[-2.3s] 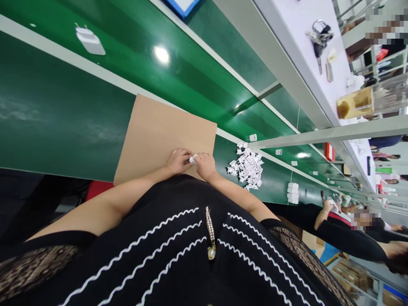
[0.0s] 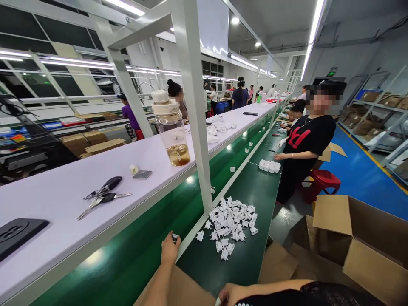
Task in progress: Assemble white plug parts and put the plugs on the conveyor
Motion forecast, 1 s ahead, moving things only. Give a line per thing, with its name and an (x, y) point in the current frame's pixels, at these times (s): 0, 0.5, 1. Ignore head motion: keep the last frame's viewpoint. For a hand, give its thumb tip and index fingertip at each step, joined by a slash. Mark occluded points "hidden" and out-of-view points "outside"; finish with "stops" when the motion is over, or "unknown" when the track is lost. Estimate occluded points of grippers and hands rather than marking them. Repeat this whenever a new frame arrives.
white open plug housing: (175, 237) outside outside
white pronged plug cap: (218, 301) outside outside
left hand: (177, 235)/(172, 232) outside outside

